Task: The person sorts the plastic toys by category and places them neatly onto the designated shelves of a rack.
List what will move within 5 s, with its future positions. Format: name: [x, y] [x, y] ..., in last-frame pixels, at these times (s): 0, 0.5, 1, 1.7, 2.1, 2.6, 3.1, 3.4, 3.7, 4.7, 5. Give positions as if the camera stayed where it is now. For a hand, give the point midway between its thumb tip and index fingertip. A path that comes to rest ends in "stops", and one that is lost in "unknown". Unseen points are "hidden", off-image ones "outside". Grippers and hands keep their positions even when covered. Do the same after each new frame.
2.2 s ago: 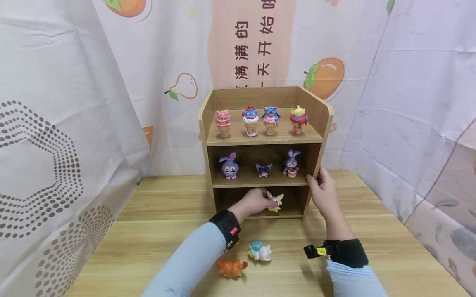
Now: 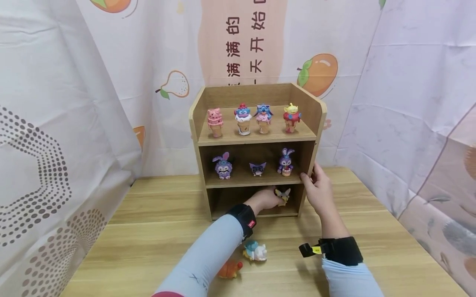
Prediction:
left hand: [285, 196] [285, 195] [284, 195] [284, 196] [284, 196] [287, 206] [273, 215] [261, 219] [249, 223] [230, 251] [229, 258]

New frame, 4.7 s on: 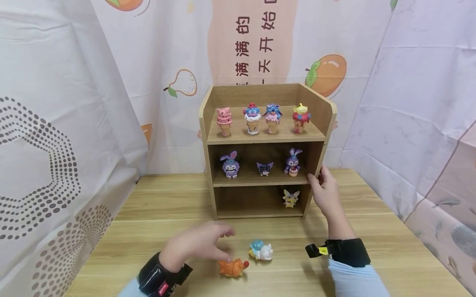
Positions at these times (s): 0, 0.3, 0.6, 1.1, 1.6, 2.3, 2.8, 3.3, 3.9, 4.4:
orange toy figure with red-tipped tail: [233, 267] [233, 267] [233, 267] [235, 267] [234, 264] [235, 264] [232, 258] [230, 254] stops
left hand: [237, 250] [235, 257] [235, 264] [235, 268] [232, 267] [233, 269] [231, 260] [232, 254] [231, 252] [229, 258]

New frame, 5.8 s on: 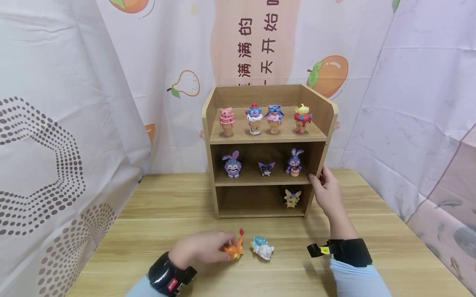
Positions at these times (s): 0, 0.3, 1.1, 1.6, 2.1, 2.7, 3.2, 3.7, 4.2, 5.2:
orange toy figure with red-tipped tail: [234, 249] [234, 244] [238, 228] [241, 221] [246, 215] [253, 207] [258, 202] [262, 200] [265, 198] [267, 199]
left hand: [237, 257] [236, 252] [241, 231] [244, 222] [250, 216] [258, 207] [263, 201] [269, 199] [272, 197] [274, 200]

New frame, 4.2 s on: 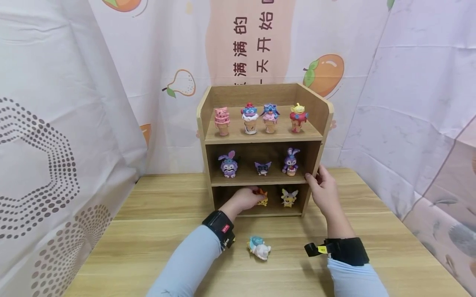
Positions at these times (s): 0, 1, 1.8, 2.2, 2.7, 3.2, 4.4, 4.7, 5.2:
left hand: [269, 196] [271, 200] [270, 200] [267, 198] [262, 200] [263, 208] [264, 230] [267, 237] [270, 253]

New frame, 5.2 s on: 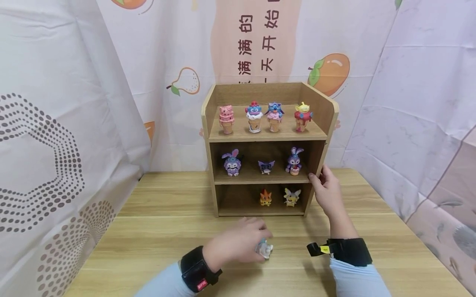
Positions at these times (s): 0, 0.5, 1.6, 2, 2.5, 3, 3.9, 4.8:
white and teal toy figure: [264, 247] [266, 250] [266, 249] [264, 245] [255, 234] [251, 216] [246, 206] [243, 196]
left hand: [273, 252] [271, 258] [268, 254] [267, 252] [262, 240] [260, 220] [254, 209] [248, 202]

